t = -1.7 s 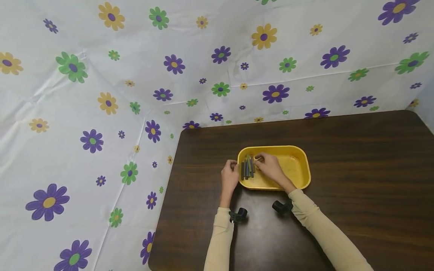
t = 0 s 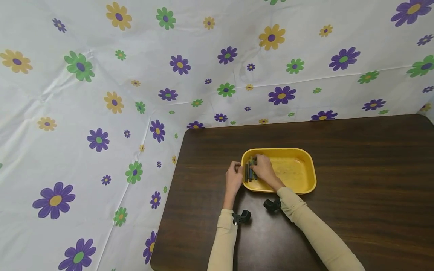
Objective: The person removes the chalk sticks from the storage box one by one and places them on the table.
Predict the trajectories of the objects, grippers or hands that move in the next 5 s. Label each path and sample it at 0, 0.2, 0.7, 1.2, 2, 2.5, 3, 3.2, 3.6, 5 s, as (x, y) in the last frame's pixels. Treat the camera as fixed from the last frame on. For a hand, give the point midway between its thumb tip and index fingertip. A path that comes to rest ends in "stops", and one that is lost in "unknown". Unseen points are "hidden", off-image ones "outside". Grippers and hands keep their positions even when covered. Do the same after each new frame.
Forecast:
olive-yellow chalk stick: (252, 165) (252, 165) (252, 165) (254, 163) (269, 156) (280, 154) (291, 153) (296, 153) (305, 152) (332, 160)
right hand: (253, 164) (254, 163) (253, 163) (255, 163) (270, 153) (281, 151) (292, 149) (298, 149) (307, 148) (336, 156)

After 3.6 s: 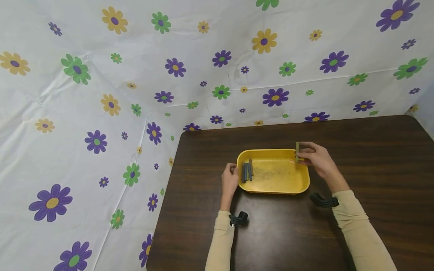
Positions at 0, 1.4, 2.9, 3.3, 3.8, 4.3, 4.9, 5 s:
olive-yellow chalk stick: (298, 152) (324, 159) (329, 167) stops
right hand: (300, 148) (328, 156) (337, 163) (336, 166) (338, 162) (333, 155) (324, 149) (321, 149)

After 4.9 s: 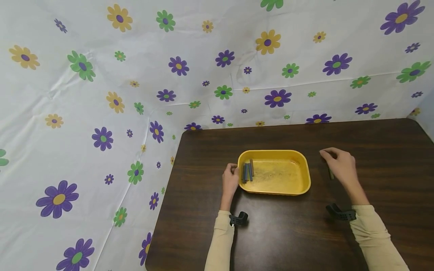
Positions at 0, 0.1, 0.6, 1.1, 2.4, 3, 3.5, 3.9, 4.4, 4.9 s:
right hand: (325, 151) (322, 151) (308, 151) (290, 154) (270, 161) (262, 163) (257, 165) (255, 166) (253, 167) (248, 169)

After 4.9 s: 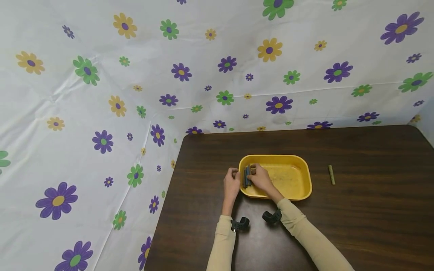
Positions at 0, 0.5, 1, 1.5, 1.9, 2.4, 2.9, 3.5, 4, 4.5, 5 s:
brown chalk stick: (250, 173) (250, 173) (250, 172) (252, 171) (254, 171) (258, 168) (261, 167) (265, 166) (273, 164) (280, 164) (290, 165)
right hand: (249, 173) (250, 173) (250, 172) (252, 170) (254, 170) (259, 167) (262, 165) (267, 162) (274, 159) (282, 159) (292, 159)

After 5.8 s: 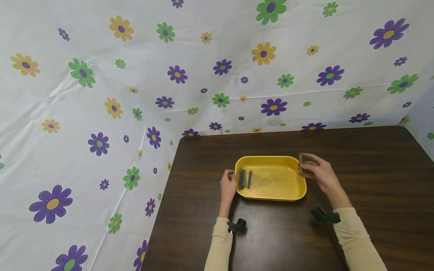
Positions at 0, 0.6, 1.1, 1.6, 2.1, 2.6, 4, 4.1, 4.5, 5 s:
brown chalk stick: (300, 164) (315, 170) (324, 171) (330, 172) (332, 174) (328, 175) stops
right hand: (303, 159) (317, 164) (327, 165) (333, 167) (336, 170) (336, 171) (335, 163) (334, 162) (328, 158) (312, 158)

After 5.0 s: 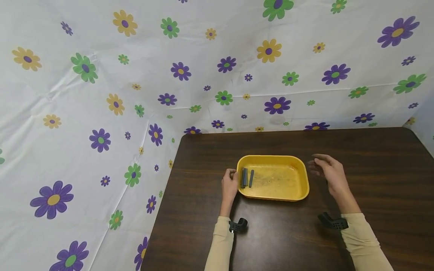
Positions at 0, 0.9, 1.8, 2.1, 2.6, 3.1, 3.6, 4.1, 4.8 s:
right hand: (316, 158) (292, 163) (273, 168) (268, 170) (262, 172) (257, 173) (253, 174) (250, 175) (249, 176)

